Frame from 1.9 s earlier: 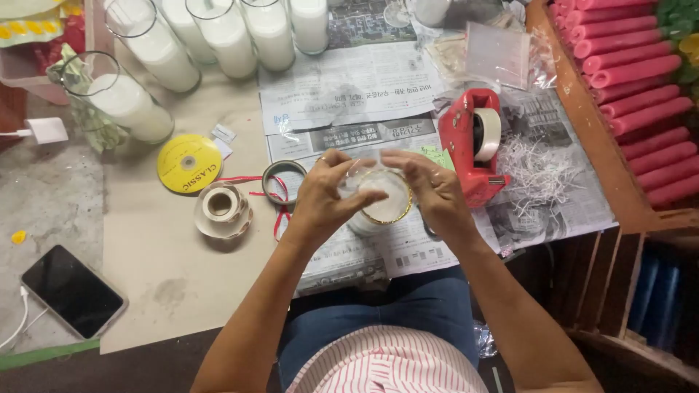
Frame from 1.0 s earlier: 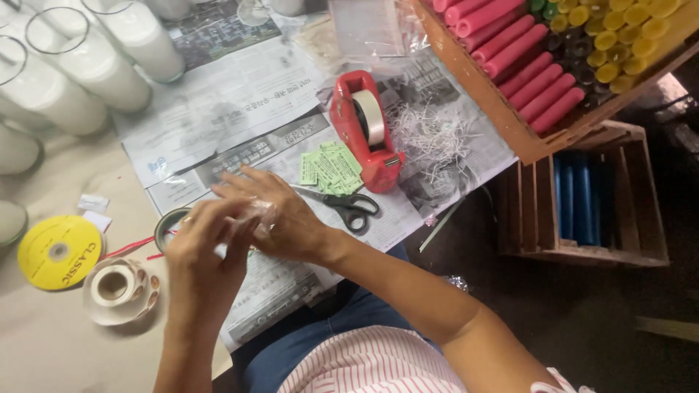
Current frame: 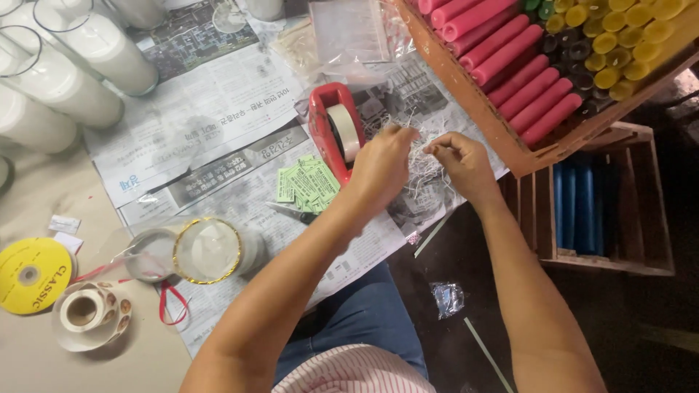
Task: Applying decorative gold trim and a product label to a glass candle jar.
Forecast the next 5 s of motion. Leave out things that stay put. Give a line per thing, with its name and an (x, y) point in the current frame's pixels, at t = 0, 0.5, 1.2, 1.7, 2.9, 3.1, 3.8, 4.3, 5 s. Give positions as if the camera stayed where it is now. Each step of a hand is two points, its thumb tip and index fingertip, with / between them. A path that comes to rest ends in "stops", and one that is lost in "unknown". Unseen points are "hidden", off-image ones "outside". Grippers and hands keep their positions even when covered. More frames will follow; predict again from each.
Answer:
gold-trimmed glass candle in clear wrap: (215, 250) (215, 250) (215, 250) (215, 250) (215, 250) (215, 250) (210, 261) (208, 267) (216, 257)
thin white tying strip: (424, 147) (437, 147) (421, 100) (376, 150) hidden hidden hidden hidden (226, 244)
left hand: (406, 150)/(416, 140) (410, 146)/(412, 150) (430, 94)/(431, 99) (352, 188)/(353, 185) (199, 235)/(190, 232) (154, 294)/(148, 298) (220, 250)/(212, 241) (204, 254)/(199, 259) (231, 239)/(227, 239)
right hand: (430, 146)/(427, 144) (451, 153)/(447, 141) (416, 133)/(416, 125) (439, 111)/(402, 93) (254, 274)/(246, 224) (265, 264)/(251, 216) (217, 274)/(202, 238) (221, 248)/(219, 251) (219, 250)/(207, 248)

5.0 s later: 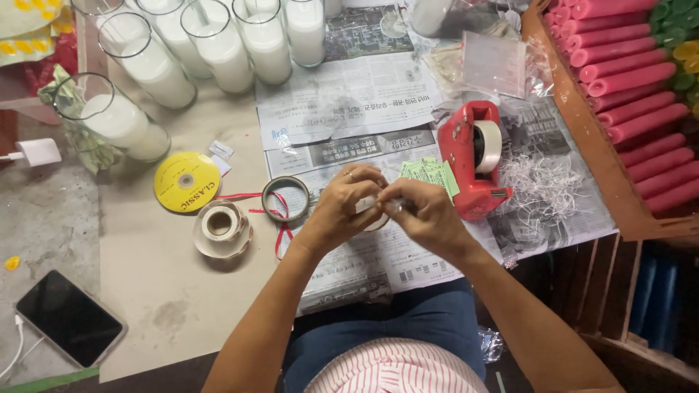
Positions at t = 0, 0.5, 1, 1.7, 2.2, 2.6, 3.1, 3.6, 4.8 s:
gold-trimmed glass candle in clear wrap: (371, 213) (375, 210) (370, 214) (373, 206) (373, 208) (378, 209) (459, 214) (536, 293) (387, 227)
thin white tying strip: (391, 204) (390, 186) (382, 193) (391, 189) (383, 194) (391, 209) (403, 289) (443, 223) (368, 201)
left hand: (386, 203)/(383, 202) (382, 200)/(381, 205) (382, 201)/(377, 210) (379, 202)/(375, 207) (379, 199)/(374, 206) (375, 192)/(373, 199) (452, 204)/(447, 213) (453, 262)/(456, 268) (382, 217)/(376, 229)
right hand: (382, 207)/(375, 202) (405, 187)/(396, 183) (383, 198)/(413, 214) (396, 163)/(394, 164) (387, 193)/(386, 191) (399, 213)/(396, 223) (372, 260)/(389, 278) (441, 205)/(435, 199) (380, 193)/(371, 198)

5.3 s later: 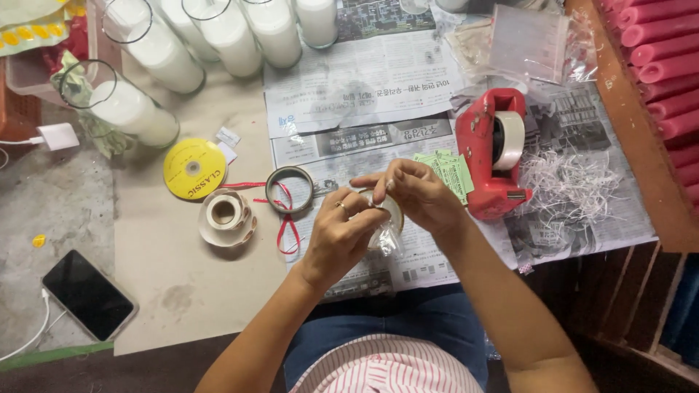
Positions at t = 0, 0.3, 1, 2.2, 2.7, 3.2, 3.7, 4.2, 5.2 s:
thin white tying strip: (371, 199) (385, 194) (391, 229) hidden (365, 209) (353, 210) (373, 221) (373, 218) (359, 225)
left hand: (381, 214)/(387, 220) (373, 212)/(386, 213) (372, 206)/(373, 212) (348, 220)/(339, 224) (356, 206)/(359, 203) (351, 203)/(354, 205) (340, 238)/(343, 244) (347, 208)/(349, 218) (339, 219)/(339, 226)
right hand: (393, 170)/(391, 192) (396, 155)/(394, 173) (426, 231)/(414, 250) (339, 204)/(333, 209) (361, 190)/(366, 200) (359, 209)/(367, 201) (418, 179)/(426, 185) (382, 180)/(386, 192) (443, 224)/(445, 219)

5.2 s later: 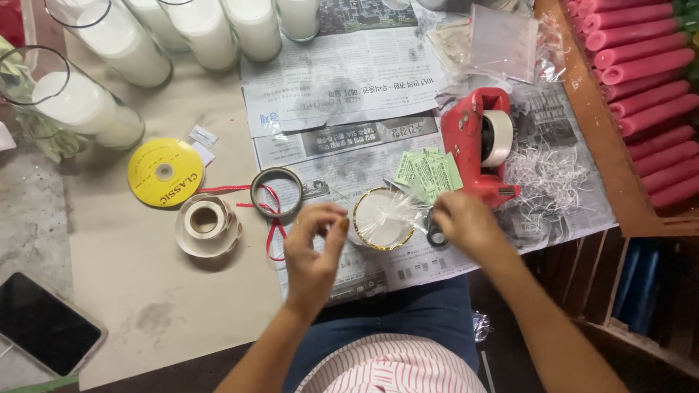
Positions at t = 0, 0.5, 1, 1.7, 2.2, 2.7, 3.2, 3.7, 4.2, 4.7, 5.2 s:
black-handled scissors: (434, 227) (439, 242) (423, 298) (461, 285) (429, 239) (435, 240) stops
thin red ribbon: (273, 217) (273, 217) (273, 217) (273, 217) (270, 224) (302, 252) (333, 273) (308, 214) (389, 227) (388, 197) (370, 196)
thin white tying strip: (366, 224) (389, 195) (369, 212) (366, 275) hidden hidden hidden hidden hidden hidden hidden
left hand: (345, 218)/(345, 226) (385, 171)/(384, 174) (358, 209)/(359, 211) (305, 299)/(305, 264) (272, 257)/(272, 252) (323, 276)/(320, 275) (357, 292)/(354, 266) (380, 247)/(372, 217) (379, 225)/(380, 214) (382, 219)/(388, 228) (368, 182)/(368, 178)
right hand: (434, 218)/(436, 213) (449, 257)/(447, 235) (455, 335)/(405, 300) (471, 313)/(451, 285) (437, 248)/(436, 229) (337, 261)/(323, 251) (380, 269)/(371, 266) (422, 245)/(416, 242) (417, 233)/(414, 236) (391, 186)/(389, 182) (385, 210)/(381, 210)

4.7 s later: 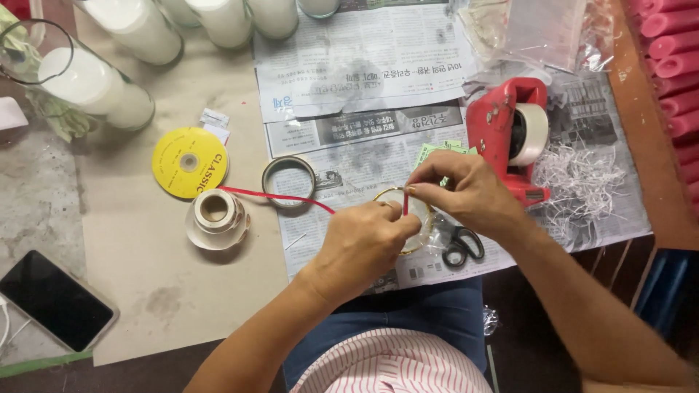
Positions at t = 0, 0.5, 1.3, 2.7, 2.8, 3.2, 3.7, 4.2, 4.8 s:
gold-trimmed glass candle in clear wrap: (408, 223) (399, 228) (399, 228) (404, 232) (405, 233) (400, 226) (393, 209) (405, 203) (405, 203)
black-handled scissors: (458, 243) (458, 243) (458, 243) (458, 243) (458, 243) (458, 243) (443, 230) (478, 295) (420, 262)
thin red ribbon: (405, 203) (381, 202) (390, 200) (335, 202) (333, 207) (397, 203) (397, 203) (367, 190) (371, 191)
left hand: (398, 224)/(403, 234) (385, 186)/(385, 182) (396, 221)/(391, 222) (389, 230)/(386, 238) (391, 232)/(386, 241) (402, 236)/(394, 214) (408, 232)/(377, 166) (385, 200)/(388, 184) (386, 196)/(376, 197)
right hand: (409, 189)/(407, 184) (400, 214)/(396, 213) (411, 213)/(405, 208) (389, 173)/(382, 169) (388, 173)/(382, 169) (410, 164)/(410, 149) (460, 248)/(456, 225) (483, 342)/(455, 275) (430, 285)/(403, 259)

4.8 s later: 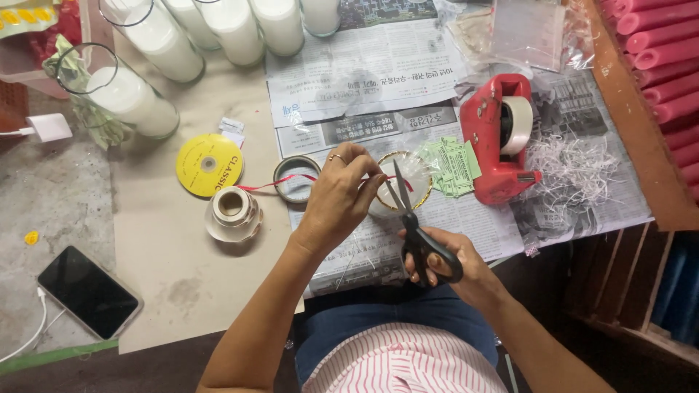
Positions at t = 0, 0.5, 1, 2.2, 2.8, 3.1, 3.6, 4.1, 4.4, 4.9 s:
gold-trimmed glass candle in clear wrap: (401, 183) (401, 183) (406, 183) (399, 192) (400, 190) (406, 189) outside outside outside outside
black-handled scissors: (415, 231) (402, 213) (500, 222) (449, 187) (472, 233) (446, 226) (433, 242) (438, 234) (440, 229) (446, 219)
thin red ribbon: (371, 178) (301, 175) (314, 183) stops
left hand: (383, 177)/(374, 178) (383, 178)/(376, 182) (422, 177)/(407, 154) (420, 162)/(424, 169) (326, 263)/(335, 238) (419, 214)/(402, 146) (442, 29)/outside outside outside (362, 126)/(344, 80)
right hand: (427, 257)/(403, 239) (408, 241)/(396, 231) (492, 263)/(493, 217) (464, 223)/(445, 176) (492, 257)/(477, 229) (476, 234)/(460, 226) (458, 257)/(449, 236) (475, 204)/(467, 201) (474, 206)/(466, 207) (476, 232)/(456, 210)

